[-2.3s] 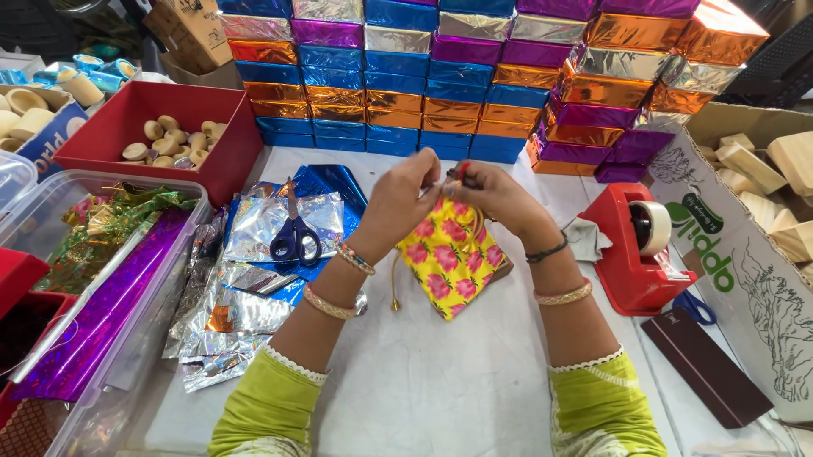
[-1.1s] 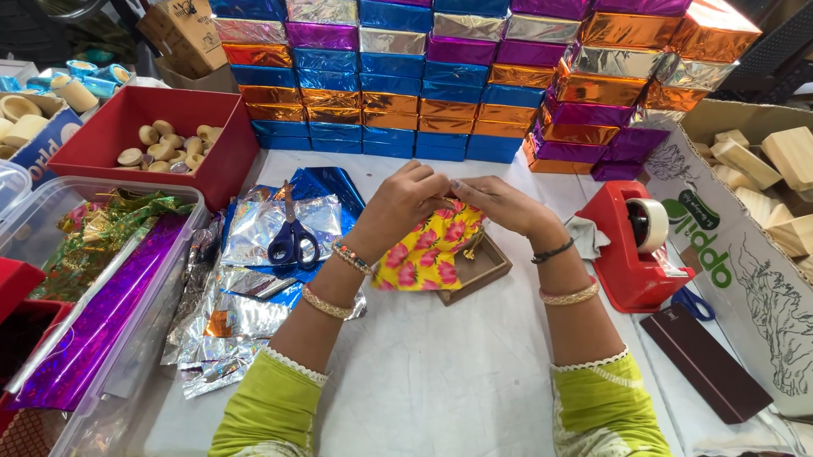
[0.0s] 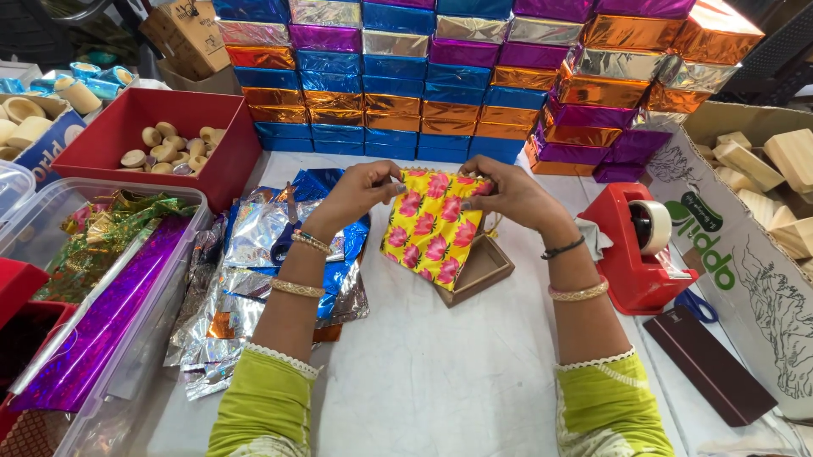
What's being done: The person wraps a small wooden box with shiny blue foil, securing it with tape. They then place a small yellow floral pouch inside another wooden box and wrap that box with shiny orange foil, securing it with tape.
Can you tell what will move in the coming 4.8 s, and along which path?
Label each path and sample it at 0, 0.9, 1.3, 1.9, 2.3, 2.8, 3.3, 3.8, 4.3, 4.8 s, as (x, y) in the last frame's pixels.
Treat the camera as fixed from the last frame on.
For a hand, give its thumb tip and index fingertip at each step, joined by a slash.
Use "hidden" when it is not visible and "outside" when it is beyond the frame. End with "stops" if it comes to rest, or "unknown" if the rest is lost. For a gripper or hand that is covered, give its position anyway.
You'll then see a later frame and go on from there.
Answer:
yellow floral drawstring pouch: (434, 226) (424, 225) (436, 205) (470, 197) (479, 198) (477, 215) (476, 240) (474, 253) (468, 264) (474, 263)
left hand: (405, 191)/(401, 187) (425, 209)/(413, 172) (437, 190)/(432, 172) (462, 200)/(460, 184) (476, 212)/(470, 191) (468, 213)/(466, 205) (459, 245)/(464, 238) (464, 251)/(454, 242) (469, 244)/(464, 235) (476, 247)/(477, 237)
right hand: (463, 202)/(462, 177) (503, 179)/(489, 171) (453, 222)/(450, 164) (477, 240)/(463, 193) (485, 220)/(481, 194) (488, 244)/(479, 227) (493, 256)/(474, 227) (490, 249)/(474, 237) (504, 254)/(492, 229) (490, 257)/(483, 239)

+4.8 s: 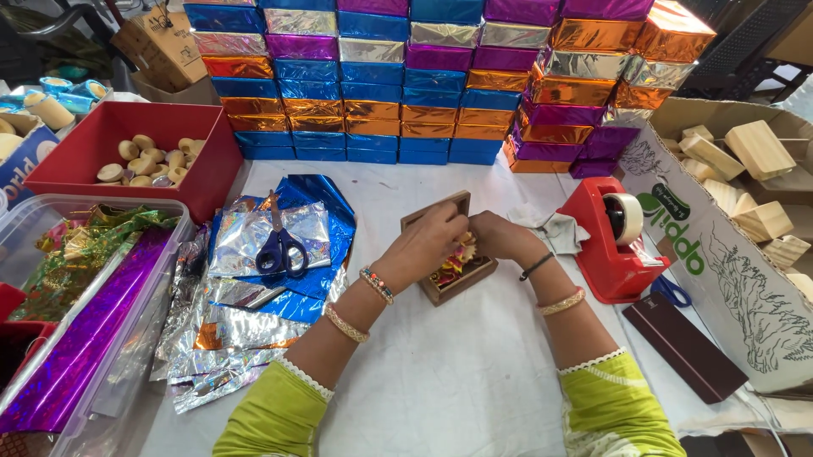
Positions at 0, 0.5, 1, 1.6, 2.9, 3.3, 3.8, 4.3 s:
left hand: (457, 244)/(457, 234) (456, 258)/(465, 241) (452, 264)/(453, 266) (449, 272)/(463, 258) (441, 275)/(461, 239) (445, 278)/(459, 254) (449, 280)/(458, 253) (447, 279)/(451, 264)
right hand: (473, 253)/(465, 237) (479, 229)/(477, 231) (474, 228)/(473, 218) (475, 245)/(473, 243) (468, 264)/(463, 233) (470, 256)/(462, 241) (476, 256)/(476, 245) (474, 248)/(472, 241)

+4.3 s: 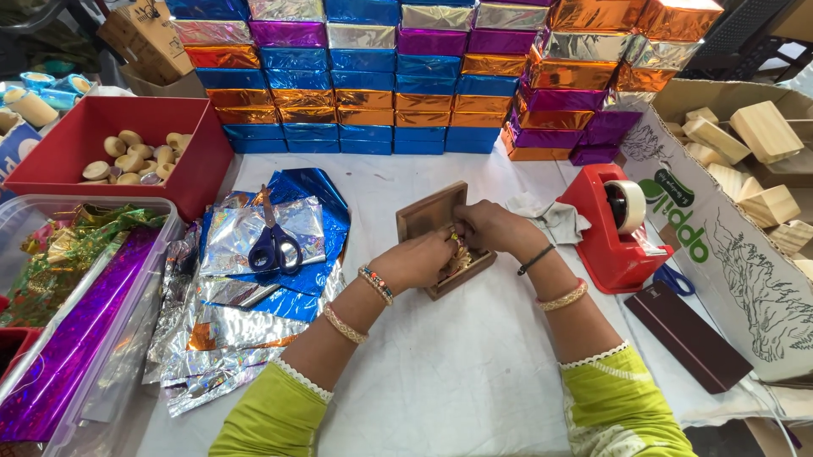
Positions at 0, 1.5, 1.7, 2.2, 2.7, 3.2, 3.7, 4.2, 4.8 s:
yellow floral drawstring pouch: (459, 256) (432, 232) (432, 231) (435, 230) (440, 232) (435, 230) stops
small hinged wooden box: (446, 248) (438, 229) (439, 230) (440, 228) (443, 232) (438, 232) stops
left hand: (442, 272)/(446, 256) (414, 236)/(407, 199) (417, 237)/(409, 199) (421, 236)/(412, 199) (422, 236)/(418, 206) (420, 236)/(424, 204) (427, 244)/(434, 203) (427, 236)/(425, 200) (434, 253)/(433, 208)
right hand: (469, 240)/(467, 233) (442, 227)/(455, 221) (445, 229)/(472, 230) (443, 233)/(487, 238) (473, 222)/(485, 198) (444, 243)/(446, 200) (448, 240)/(439, 205) (444, 242)/(442, 206) (444, 235)/(445, 202)

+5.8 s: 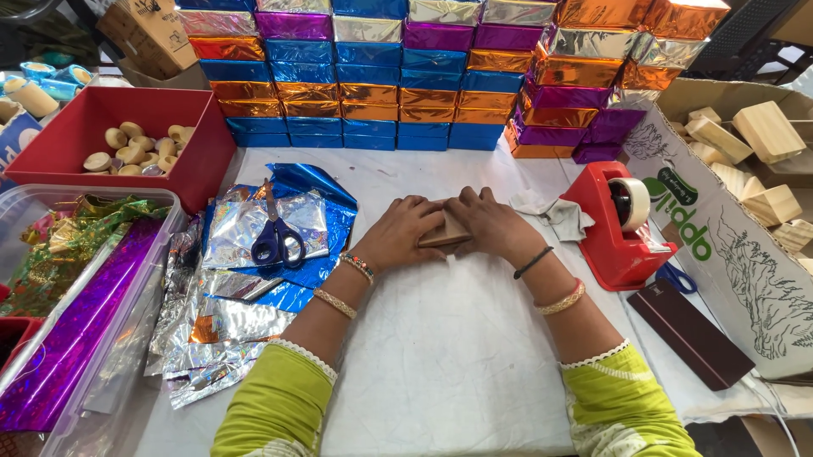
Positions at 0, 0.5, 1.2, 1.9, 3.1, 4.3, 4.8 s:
small hinged wooden box: (445, 228) (452, 228) (449, 230) (446, 228) (474, 190) stops
shiny blue foil sheet: (333, 213) (333, 213) (333, 213) (333, 213) (333, 213) (302, 188) (302, 187)
left hand: (442, 261)/(438, 227) (440, 260)/(440, 227) (436, 262)/(456, 212) (437, 261)/(457, 222) (282, 250)/(281, 242) (344, 206)/(338, 199) (337, 191)/(327, 189)
right hand: (461, 261)/(448, 207) (470, 238)/(458, 211) (468, 245)/(463, 214) (465, 248)/(466, 225) (477, 219)/(505, 173) (478, 221)/(502, 179) (477, 222)/(502, 179)

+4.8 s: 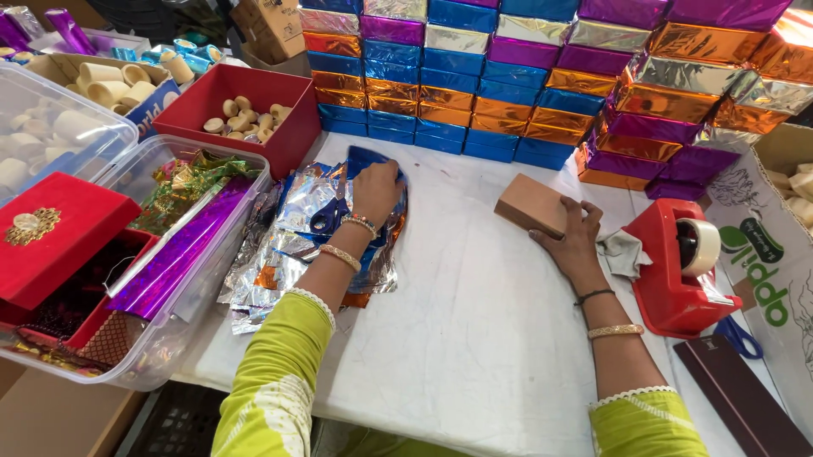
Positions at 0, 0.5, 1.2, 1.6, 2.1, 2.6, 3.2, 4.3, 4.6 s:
small hinged wooden box: (532, 207) (531, 206) (529, 185) stops
shiny orange foil sheet: hidden hidden (400, 219) (400, 219) (400, 219) (402, 211) (405, 202) (405, 216) (401, 218)
shiny blue foil sheet: (371, 171) (374, 226) (366, 219) (377, 208) (370, 222) (379, 209) (372, 215) (377, 209) (371, 222)
left hand: (401, 181)/(392, 178) (389, 158)/(382, 158) (370, 152)/(368, 158) (407, 206)/(391, 181) (386, 204)/(386, 171) (403, 220)/(396, 179) (390, 209)/(387, 177) (401, 208)/(398, 196) (390, 214)/(395, 196)
right hand: (529, 235)/(562, 197) (528, 235)/(561, 197) (414, 201)/(415, 190) (411, 195)/(414, 183) (415, 170)/(413, 170) (409, 203)/(409, 172) (410, 193)/(415, 179) (411, 193)/(411, 174) (407, 194)/(414, 189)

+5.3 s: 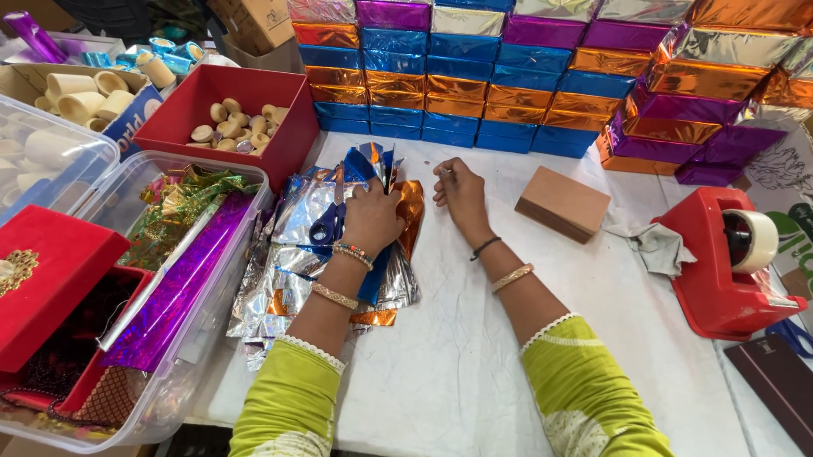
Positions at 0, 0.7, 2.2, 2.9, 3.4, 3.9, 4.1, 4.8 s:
shiny orange foil sheet: (409, 218) (414, 227) (422, 228) (478, 159) (512, 162) (511, 178) (503, 205) (502, 244)
shiny blue foil sheet: (371, 228) (370, 227) (362, 228) (364, 225) (391, 192) stops
left hand: (400, 221)/(392, 197) (414, 221)/(401, 207) (397, 226)/(392, 188) (399, 230)/(396, 190) (457, 189)/(432, 144) (458, 206)/(460, 186) (462, 243)/(474, 220) (462, 199)/(463, 177)
right hand: (437, 170)/(433, 174) (423, 184)/(415, 175) (438, 181)/(443, 165) (553, 131)/(563, 120) (591, 141)/(611, 126) (604, 180)/(621, 155) (595, 236)/(587, 218) (580, 197)/(572, 186)

